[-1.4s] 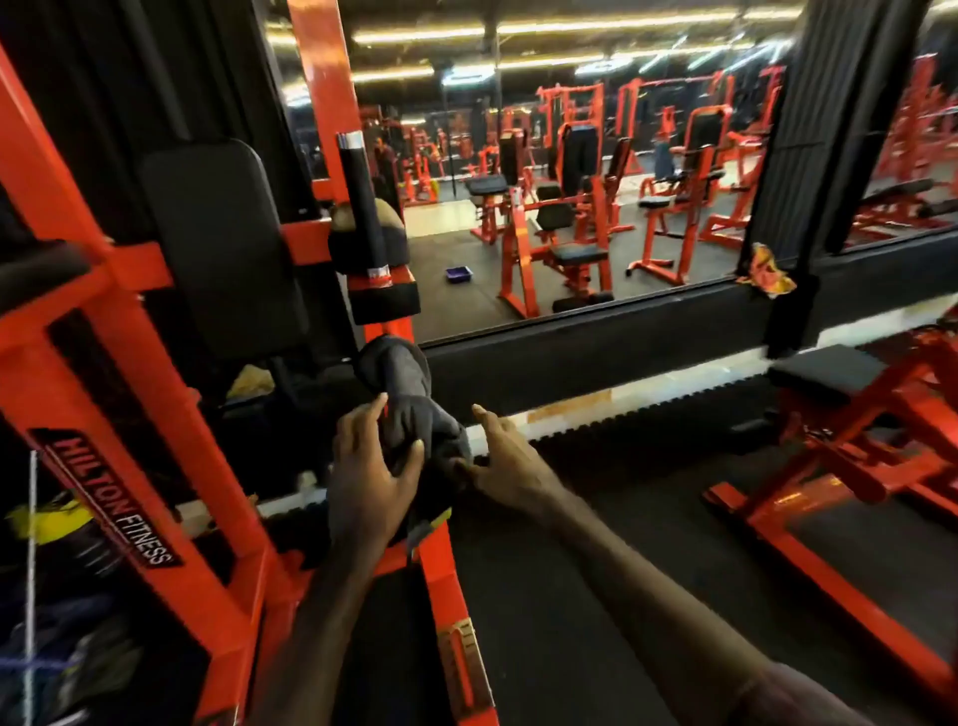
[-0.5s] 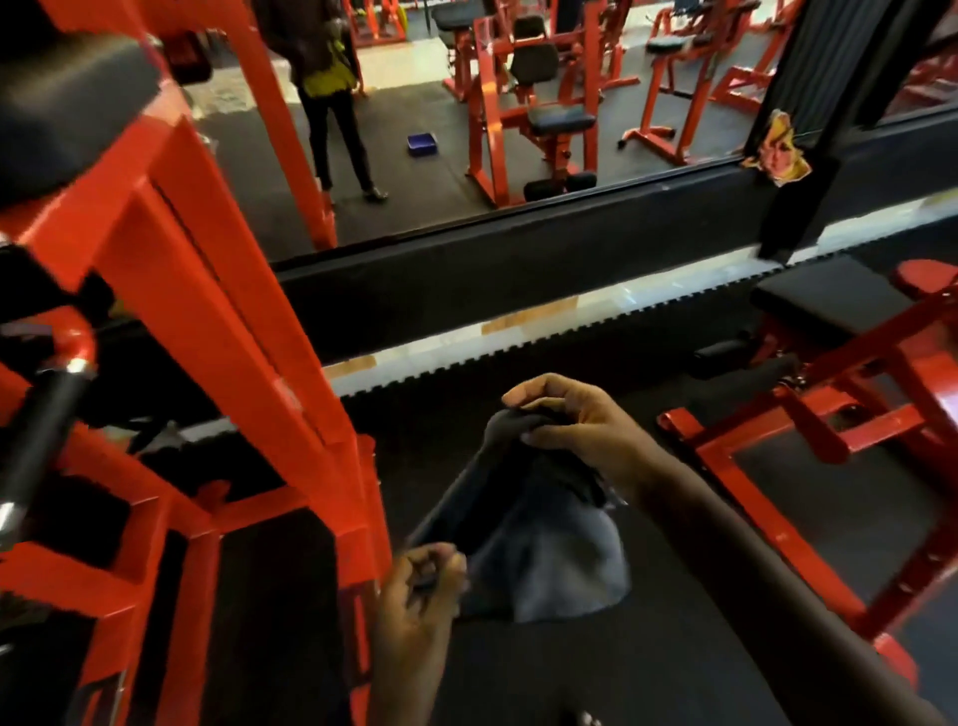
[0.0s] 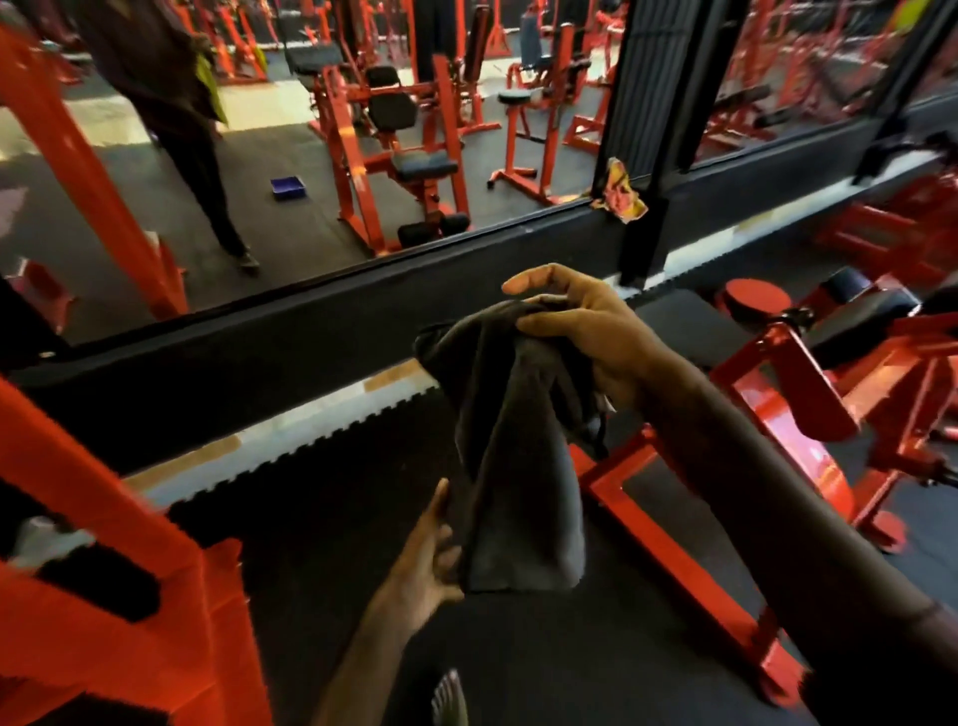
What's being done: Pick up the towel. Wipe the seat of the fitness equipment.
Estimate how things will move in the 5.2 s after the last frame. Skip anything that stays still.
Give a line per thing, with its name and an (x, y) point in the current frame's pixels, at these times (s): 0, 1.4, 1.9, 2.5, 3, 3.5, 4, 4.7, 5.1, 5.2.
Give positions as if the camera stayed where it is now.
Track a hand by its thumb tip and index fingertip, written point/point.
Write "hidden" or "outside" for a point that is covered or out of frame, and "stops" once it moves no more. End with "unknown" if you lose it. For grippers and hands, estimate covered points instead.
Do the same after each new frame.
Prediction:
dark gray towel: (516, 434) (553, 225) (558, 210) (575, 211) (595, 242) (654, 296) (669, 321) (672, 330) stops
left hand: (455, 483)/(470, 487) (488, 202)/(489, 193) (503, 182)/(505, 178) (581, 202)/(581, 207) (607, 213)/(612, 221) (645, 279)/(645, 281) (643, 308)/(645, 305) stops
right hand: (524, 332)/(509, 296) (639, 241)/(645, 233) (633, 224)/(640, 222) (571, 211)/(573, 204) (614, 240)/(628, 244) (676, 294)/(688, 293) (633, 316)/(662, 311) (647, 323)/(663, 316) (653, 325)/(675, 318) (654, 319)/(675, 314)

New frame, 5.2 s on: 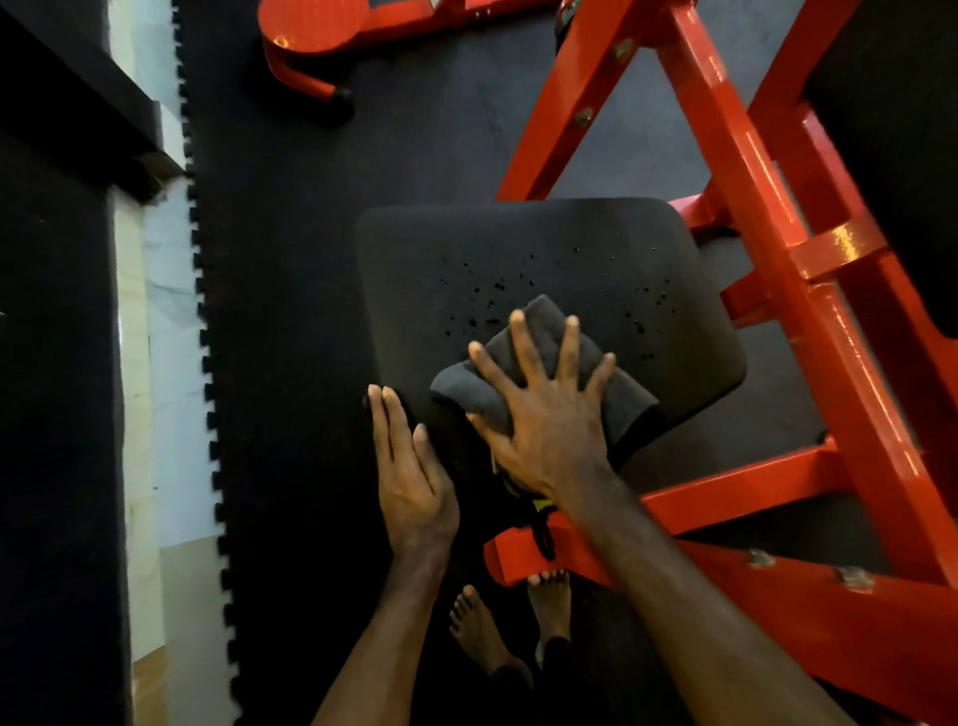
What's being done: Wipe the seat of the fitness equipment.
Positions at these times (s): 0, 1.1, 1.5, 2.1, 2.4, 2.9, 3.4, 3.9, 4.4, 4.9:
dark gray towel: (545, 386) (617, 444) (631, 433) (670, 378) (667, 409) (697, 390) (703, 334) (697, 288) (656, 248) (645, 224)
left hand: (416, 430)/(385, 395) (441, 417)/(391, 385) (442, 417)/(392, 386) (442, 417)/(392, 386) (442, 417)/(393, 385) (442, 417)/(393, 385) (447, 392)/(392, 364) stops
right hand: (470, 416)/(480, 342) (571, 461)/(584, 385) (585, 452)/(604, 380) (600, 371)/(638, 318) (615, 429)/(643, 361) (646, 372)/(686, 320) (651, 317)/(692, 274) (632, 276)/(671, 231) (596, 239)/(630, 199) (583, 229)/(607, 183)

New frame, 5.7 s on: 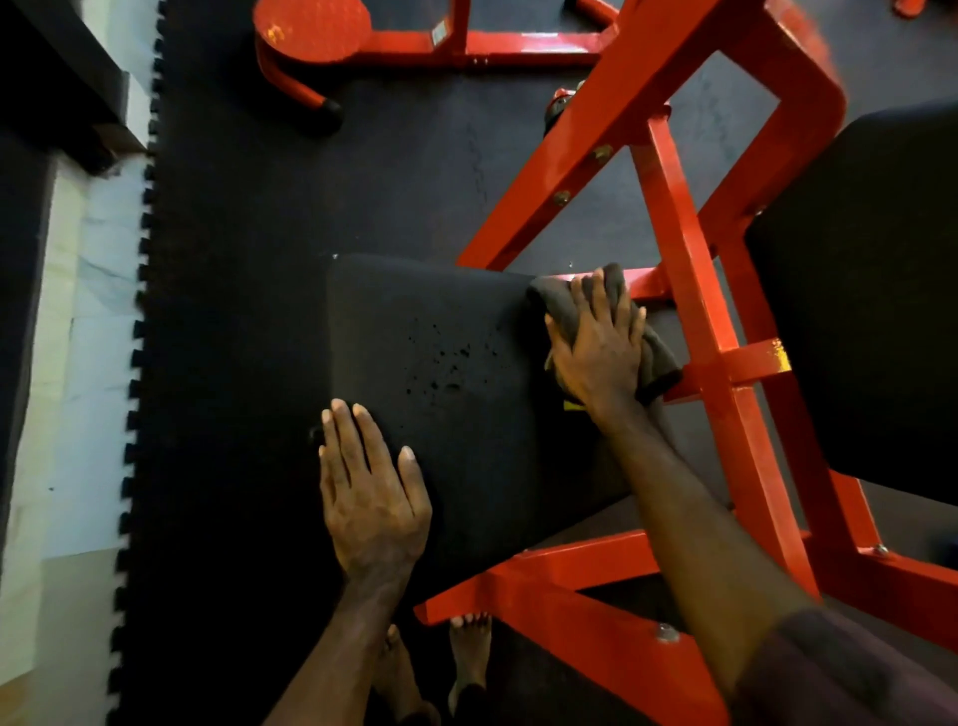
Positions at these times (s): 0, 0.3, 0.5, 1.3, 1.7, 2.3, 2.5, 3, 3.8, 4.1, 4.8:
dark gray towel: (602, 335) (585, 367) (566, 314) (531, 297) (524, 312) (417, 287) (447, 323) (428, 318) (414, 347) (423, 325) (449, 410)
left hand: (399, 453)/(349, 416) (398, 453)/(348, 416) (400, 452)/(350, 415) (400, 454)/(351, 415) (399, 453)/(351, 415) (399, 451)/(352, 415) (401, 453)/(352, 415) (401, 453)/(351, 416) (397, 450)/(346, 417) (385, 504)/(327, 485) (363, 521)/(323, 494)
right hand: (545, 318)/(573, 281) (539, 377)/(553, 322) (509, 306)/(537, 266) (476, 286)/(500, 246) (477, 315)/(488, 264) (366, 301)/(373, 244) (410, 350)/(401, 289) (393, 336)/(378, 276) (397, 384)/(365, 330) (367, 354)/(359, 296) (422, 437)/(383, 387)

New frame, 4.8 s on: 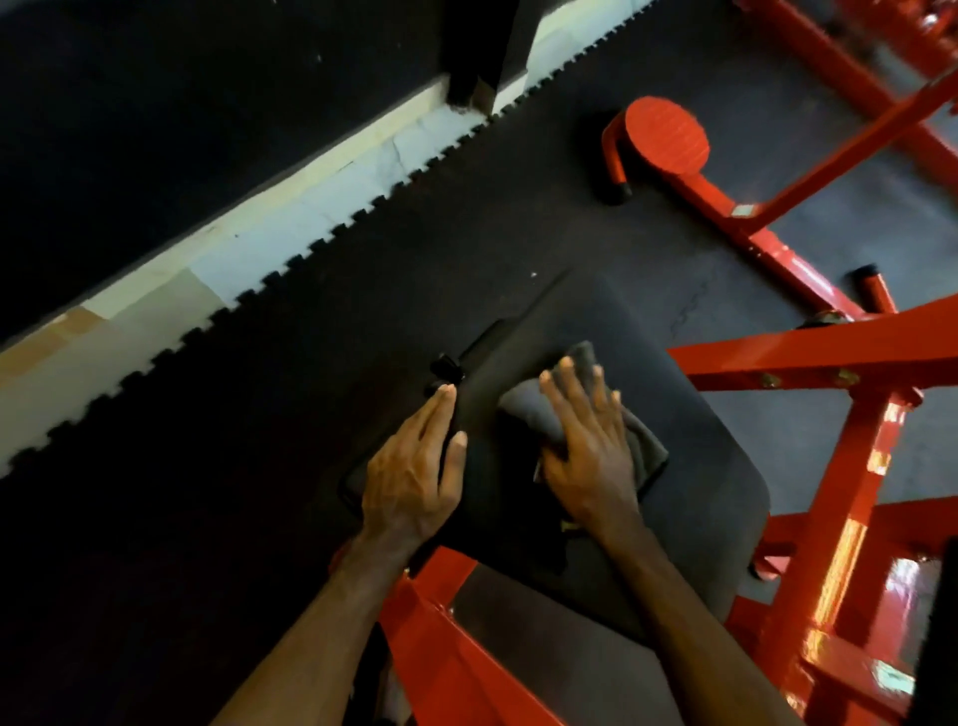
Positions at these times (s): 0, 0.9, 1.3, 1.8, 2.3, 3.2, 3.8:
dark gray towel: (582, 427) (488, 487) (436, 475) (508, 350) (520, 338) (661, 349) (729, 457)
left hand: (457, 433)/(446, 390) (382, 520)/(383, 477) (381, 551)/(392, 532) (406, 478)/(399, 446) (479, 392)/(473, 372) (569, 363)/(543, 320) (623, 439)/(623, 399)
right hand: (544, 425)/(555, 366) (462, 521)/(444, 455) (403, 523)/(377, 471) (455, 360)/(469, 352) (470, 355)/(477, 350) (643, 315)/(647, 340) (728, 415)/(725, 434)

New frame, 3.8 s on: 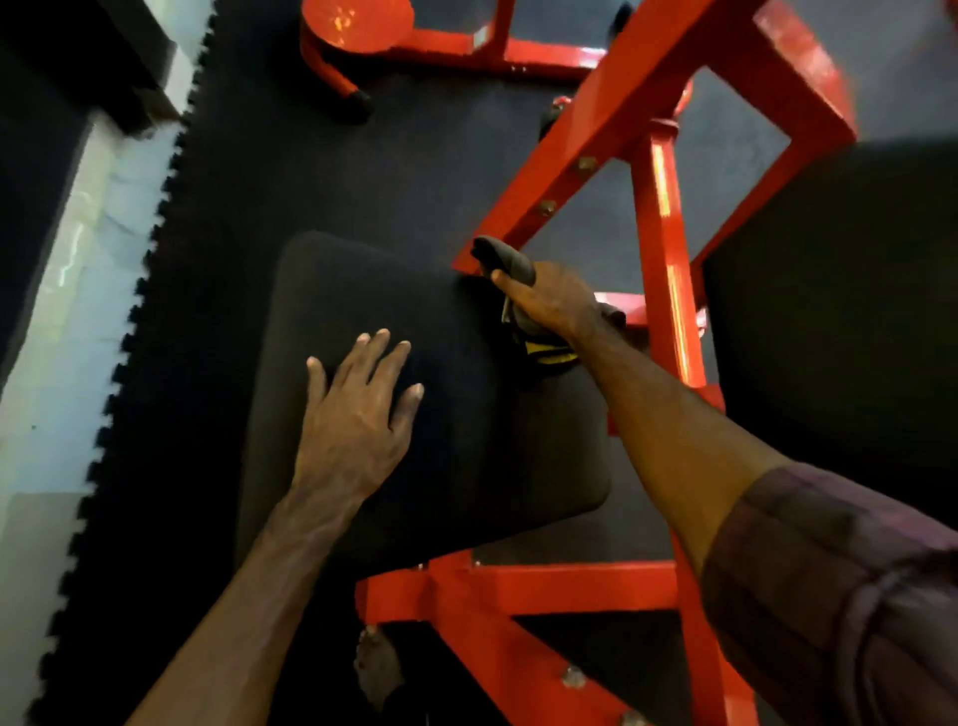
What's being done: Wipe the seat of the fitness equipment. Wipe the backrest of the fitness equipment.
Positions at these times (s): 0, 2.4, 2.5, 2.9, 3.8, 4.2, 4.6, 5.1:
dark gray towel: (533, 311) (212, 642) (197, 674) outside outside outside (919, 204) (772, 274)
left hand: (404, 387)/(388, 347) (236, 450)/(243, 384) (225, 459)/(233, 397) (353, 462)/(370, 404) (790, 426)/(734, 390) (785, 443)/(731, 396) (789, 452)/(731, 400) (786, 490)/(732, 430)
right hand: (501, 279)/(522, 292) (261, 607)/(298, 601) (248, 626)/(287, 617) (461, 671)/(529, 597) (904, 284)/(868, 177) (837, 303)/(790, 225) (783, 297)/(748, 230) (716, 326)/(676, 253)

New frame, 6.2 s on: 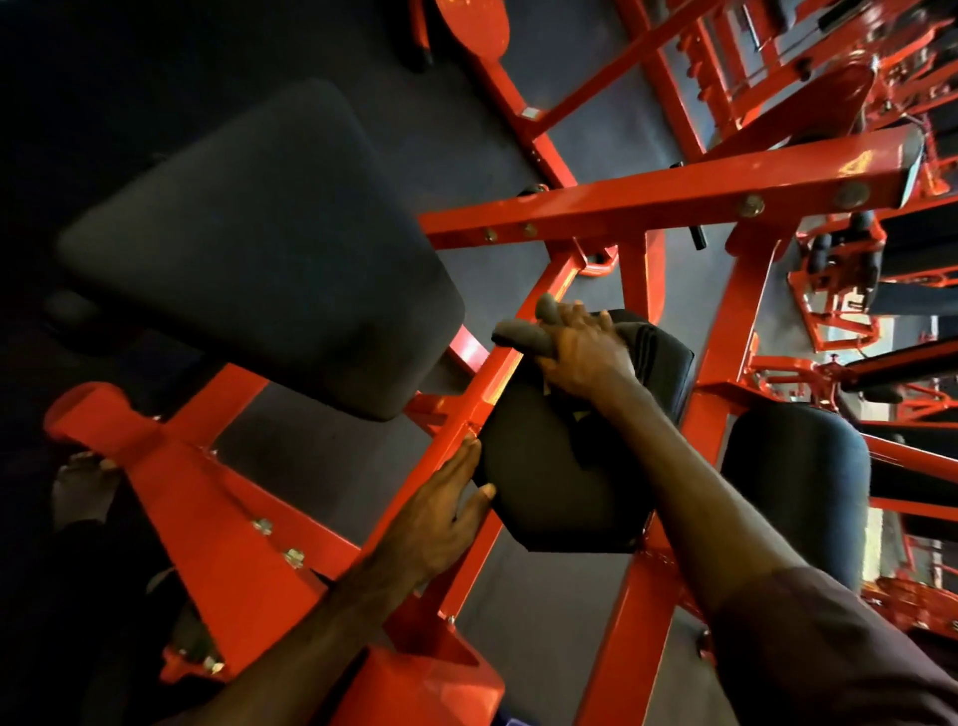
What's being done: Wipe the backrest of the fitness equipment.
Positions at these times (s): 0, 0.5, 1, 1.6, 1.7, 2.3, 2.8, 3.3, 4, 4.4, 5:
dark gray towel: hidden hidden (539, 461) (597, 460) (550, 463) (633, 477) (636, 449) (661, 453) (670, 364) (656, 320) (571, 317)
left hand: (491, 484)/(474, 441) (480, 492)/(472, 458) (465, 513)/(463, 468) (462, 515)/(464, 466) (460, 512)/(463, 470) (494, 486)/(478, 436) (501, 467)/(486, 421) (496, 459)/(488, 416) (499, 452)/(491, 416) (497, 453)/(488, 416) (491, 454)/(485, 418)

